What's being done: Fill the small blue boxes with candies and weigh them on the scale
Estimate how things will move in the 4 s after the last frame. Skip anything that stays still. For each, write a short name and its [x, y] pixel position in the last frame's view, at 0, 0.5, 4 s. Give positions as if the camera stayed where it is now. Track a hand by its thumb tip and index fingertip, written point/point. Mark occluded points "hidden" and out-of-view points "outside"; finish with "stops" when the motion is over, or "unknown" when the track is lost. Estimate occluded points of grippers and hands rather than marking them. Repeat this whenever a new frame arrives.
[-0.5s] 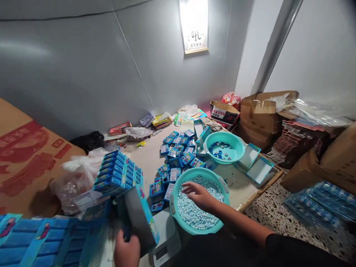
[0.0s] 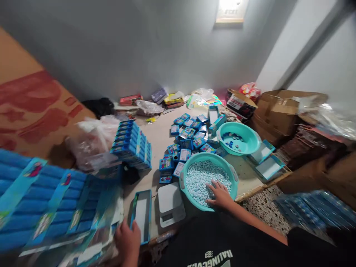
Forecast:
empty blue cardboard display tray: [141, 215] [149, 210] [149, 210]
left hand: [137, 219]/[132, 217] [177, 223]/[170, 200] unknown
right hand: [209, 204]/[207, 186] [209, 192]/[207, 187] [209, 186]/[203, 184]

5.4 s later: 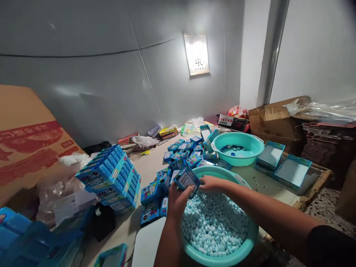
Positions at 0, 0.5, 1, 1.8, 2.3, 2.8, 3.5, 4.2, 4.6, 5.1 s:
small blue candy box: [187, 180] [186, 183] [184, 181] [182, 182] [179, 181] [179, 181] [187, 182] [187, 181] [184, 181] [195, 189]
left hand: [192, 181]/[187, 176] [192, 188]/[186, 181] [190, 188]/[180, 183] [189, 188]/[175, 185] [183, 184]/[167, 174] [185, 184]/[176, 180] [191, 189]/[185, 180] [190, 189]/[180, 178] [189, 187]/[179, 177] [194, 198]/[191, 185]
right hand: [196, 189]/[197, 184] [196, 208]/[199, 204] unknown

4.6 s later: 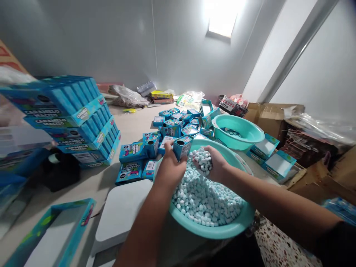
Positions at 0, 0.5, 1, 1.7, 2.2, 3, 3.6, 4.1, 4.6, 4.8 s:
small blue candy box: [182, 148] [193, 159] [191, 160] [191, 159] [190, 160] [190, 160] [187, 157] [182, 155] [179, 156] [178, 155]
handful of pale blue candies: hidden [209, 130] [203, 141] [202, 142] [196, 141] [196, 145] hidden hidden hidden hidden
left hand: [187, 156]/[177, 142] [190, 168]/[189, 154] [191, 170]/[193, 153] [198, 165]/[195, 155] [196, 165]/[195, 156] [196, 164]/[194, 153] [191, 158]/[184, 145] [189, 157]/[182, 146] [190, 157]/[182, 147] [188, 156]/[178, 144]

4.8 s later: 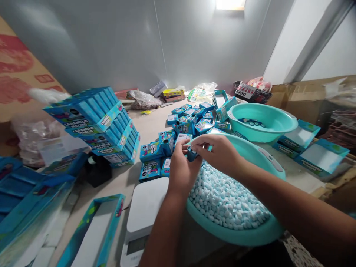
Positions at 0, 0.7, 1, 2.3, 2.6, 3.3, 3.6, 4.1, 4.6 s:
small blue candy box: [192, 152] [197, 153] [194, 151] [194, 151] [196, 151] [200, 151] [199, 153] [202, 156] [201, 155]
handful of pale blue candies: hidden hidden hidden hidden [212, 169] [217, 139] [207, 137] [207, 137] [209, 144]
left hand: [203, 153]/[191, 140] [206, 156]/[194, 141] [200, 151]/[189, 140] [201, 152]/[191, 139] [204, 153]/[197, 142] [207, 157]/[201, 142] [208, 157]/[205, 142] [211, 160]/[210, 146] [211, 160]/[210, 148]
right hand: [194, 146]/[190, 150] [191, 148]/[197, 124] unknown

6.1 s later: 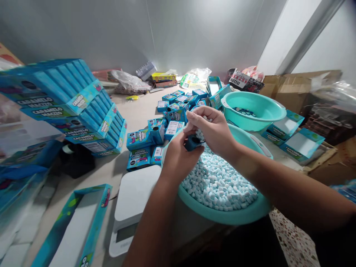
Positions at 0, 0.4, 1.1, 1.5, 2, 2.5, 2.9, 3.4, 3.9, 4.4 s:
small blue candy box: [193, 142] [193, 142] [193, 142] [194, 141] [191, 143] [191, 143] [191, 142] [155, 145] [133, 184] [132, 184]
left hand: [202, 147]/[201, 134] [202, 147]/[199, 134] [201, 146]/[197, 133] [205, 143]/[195, 131] [200, 138]/[187, 126] [201, 140]/[189, 127] [200, 140]/[190, 127] [151, 140]/[132, 124] [131, 190]/[116, 167] [151, 151]/[164, 147]
right hand: [187, 110]/[191, 122] [199, 101]/[187, 115] [192, 104]/[183, 114] [202, 87]/[183, 98] [199, 130]/[203, 136] [194, 133]/[195, 141] [194, 127]/[190, 132] [193, 152]/[191, 149] [189, 158]/[191, 155] unknown

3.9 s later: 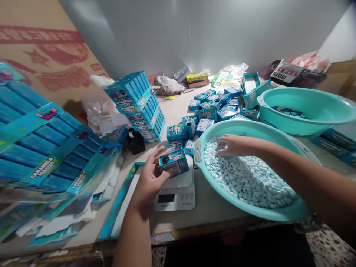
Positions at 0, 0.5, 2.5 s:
small blue candy box: [190, 147] [194, 145] [234, 138]
left hand: [172, 166]/[163, 148] [187, 140]/[196, 139] [239, 149]/[218, 135]

